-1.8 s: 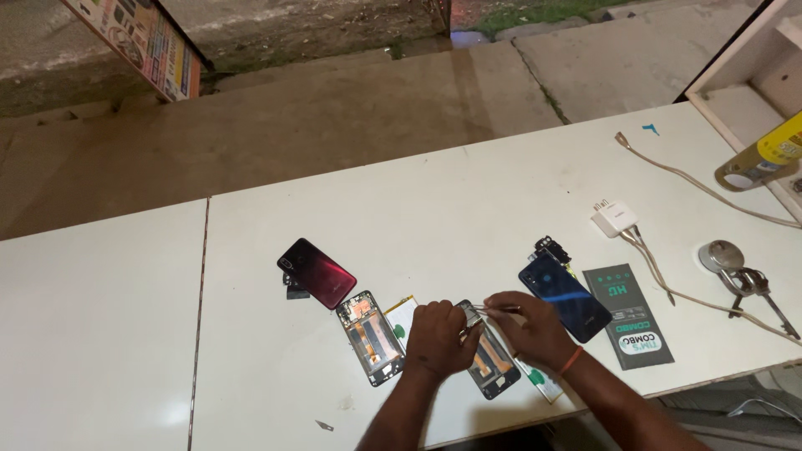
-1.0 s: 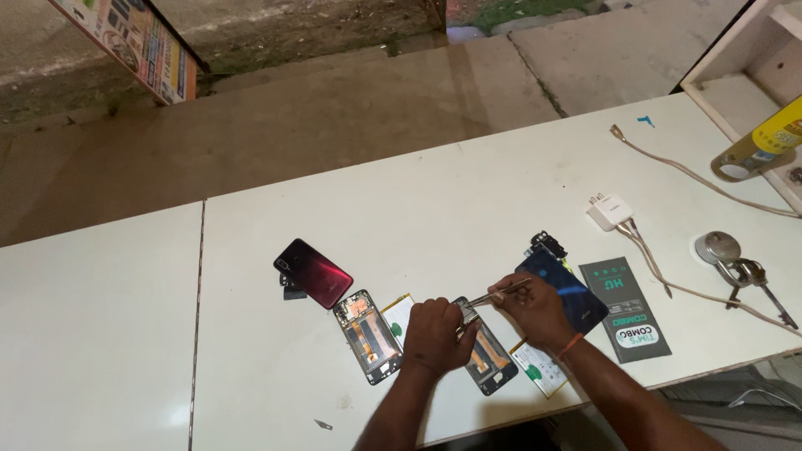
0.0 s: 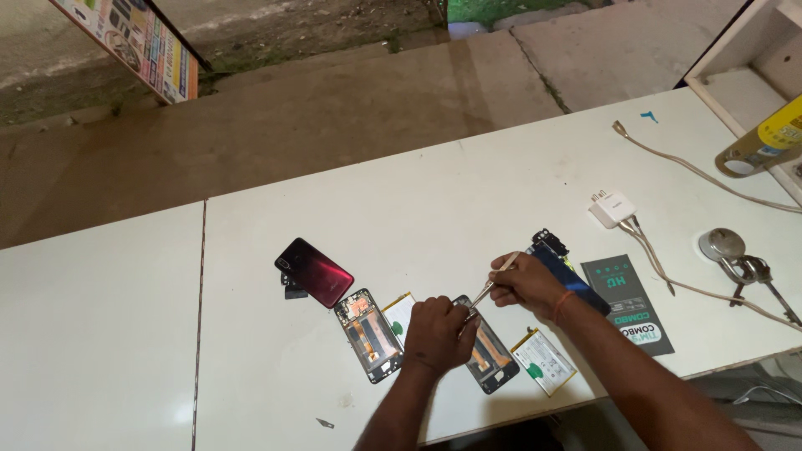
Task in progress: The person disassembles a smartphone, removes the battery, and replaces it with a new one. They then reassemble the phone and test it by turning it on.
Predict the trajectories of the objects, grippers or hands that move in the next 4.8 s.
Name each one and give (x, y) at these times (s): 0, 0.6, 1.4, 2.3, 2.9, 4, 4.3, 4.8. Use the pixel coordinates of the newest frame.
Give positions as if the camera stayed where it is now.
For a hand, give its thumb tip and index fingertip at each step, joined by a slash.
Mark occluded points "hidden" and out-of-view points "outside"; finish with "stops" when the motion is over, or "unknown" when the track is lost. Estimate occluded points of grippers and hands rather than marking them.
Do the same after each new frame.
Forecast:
metal tweezers: (494, 279) hidden hidden (485, 297) hidden (499, 306) (496, 301) hidden
left hand: (475, 322)/(465, 321) (475, 323)/(470, 308) (471, 314)/(463, 301) (460, 323)/(466, 303) (422, 298)/(423, 279) (451, 321)/(467, 311) (454, 321)/(469, 311) (448, 319)/(462, 298)
right hand: (492, 273)/(494, 267) (496, 298)/(480, 290) (478, 304)/(479, 295) (480, 305)/(480, 296) (475, 308)/(481, 296) (487, 310)/(489, 306) (484, 306)/(485, 300) (483, 335)/(469, 320)

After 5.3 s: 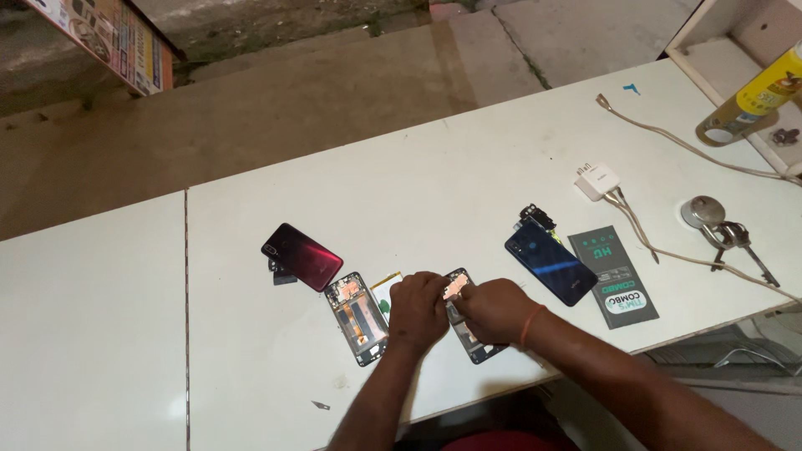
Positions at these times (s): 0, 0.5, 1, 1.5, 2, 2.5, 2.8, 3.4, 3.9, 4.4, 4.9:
black Vivo smartphone with open back: (466, 321) (475, 332) (466, 317) (463, 317) (462, 317) (473, 339) (464, 322) (472, 316) (472, 315) (465, 312) (475, 313)
white phone battery with green tab: (529, 340) (529, 340) (529, 340) (529, 340) (529, 340) (529, 340) (529, 340) (529, 340) (527, 327) (485, 320) (483, 312)
metal tweezers: hidden hidden hidden hidden hidden hidden hidden (498, 246) (517, 253) stops
right hand: (473, 318)/(465, 307) (464, 323)/(452, 319) (476, 329)/(462, 310) (468, 334)/(448, 304) (465, 327)/(455, 307) (456, 322)/(455, 321) (462, 318)/(453, 309) (509, 269)/(498, 248) (517, 338)/(535, 301) (500, 304)/(493, 301) (486, 294)/(484, 282)

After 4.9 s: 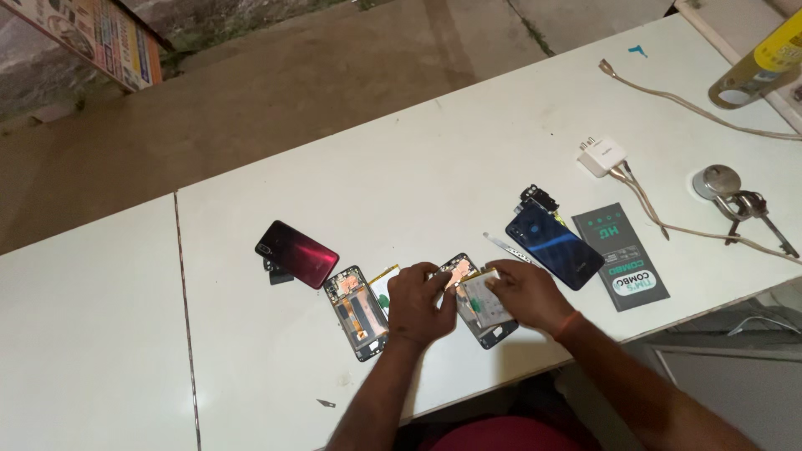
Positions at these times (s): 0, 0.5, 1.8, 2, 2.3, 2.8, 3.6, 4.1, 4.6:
white phone battery with green tab: (486, 299) (483, 300) (477, 309) stops
right hand: (488, 281)/(487, 269) (481, 279)/(477, 263) (471, 292)/(484, 282) (472, 306)/(478, 294) (471, 304)/(470, 276) (480, 290)/(472, 275) (489, 292)/(488, 287) (478, 292)/(484, 290) (484, 292)/(481, 291)

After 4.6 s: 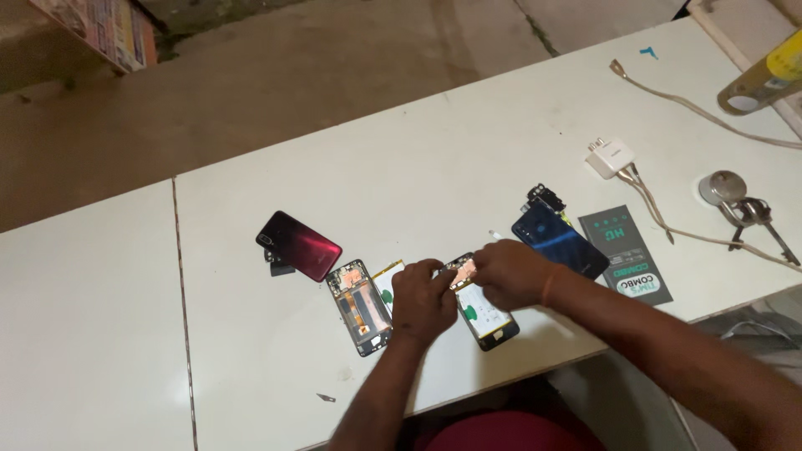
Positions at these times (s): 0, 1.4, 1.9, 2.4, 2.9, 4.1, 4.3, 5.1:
right hand: (490, 288)/(487, 288) (477, 293)/(482, 291) (488, 275)/(476, 268) (481, 285)/(474, 280) (478, 298)/(460, 291) (584, 356)/(592, 344) (605, 388)/(619, 382) (471, 344)/(490, 283)

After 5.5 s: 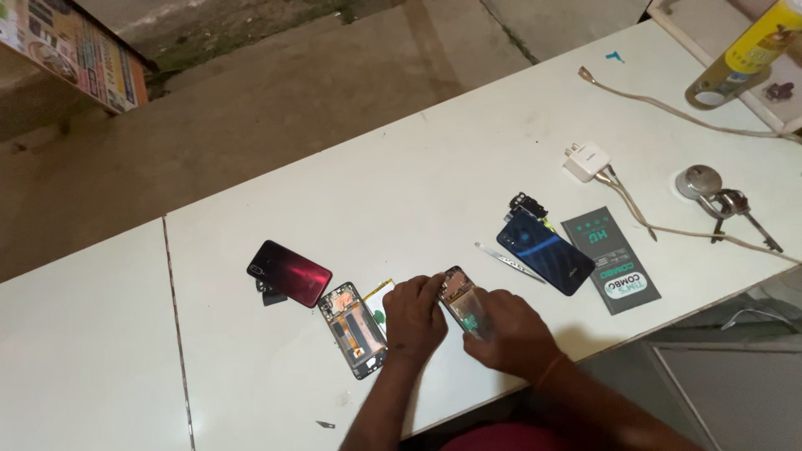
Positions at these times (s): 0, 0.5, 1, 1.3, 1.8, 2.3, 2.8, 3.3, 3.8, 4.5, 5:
black Vivo smartphone with open back: (470, 312) (478, 307) (465, 324) stops
left hand: (433, 299)/(440, 275) (436, 282)/(415, 253) (434, 280)/(442, 283) (438, 281)/(443, 286) (440, 283)/(443, 285) (442, 282)/(443, 286) (444, 281)/(445, 285) stops
right hand: (469, 339)/(475, 289) (489, 315)/(476, 300) (479, 331)/(463, 322) (478, 325)/(472, 331) (473, 318)/(472, 330) stops

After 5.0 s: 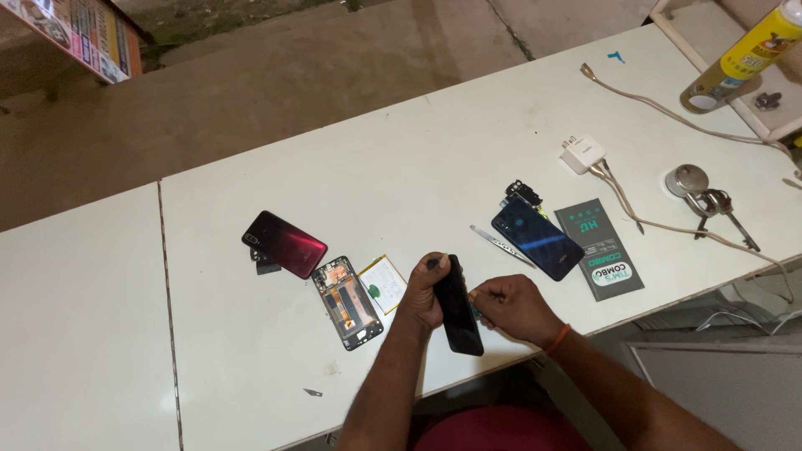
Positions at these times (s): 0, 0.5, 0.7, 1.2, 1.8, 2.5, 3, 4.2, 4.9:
black Vivo smartphone with open back: (457, 304) (457, 304) (459, 304) (457, 304) (468, 293) (474, 290) (472, 291) (480, 294) (481, 294)
left hand: (445, 258)/(446, 260) (446, 258)/(447, 259) (447, 258)/(446, 258) (446, 259)/(447, 259) (455, 250)/(455, 251) (433, 252)/(455, 252) (435, 254)/(453, 254) (445, 257)/(462, 254) (445, 258)/(463, 255)
right hand: (473, 296)/(472, 311) (472, 295)/(472, 311) (472, 295)/(473, 311) (473, 296)/(472, 310) (486, 288)/(473, 296) (497, 281)/(482, 289) (496, 284)/(482, 291) stops

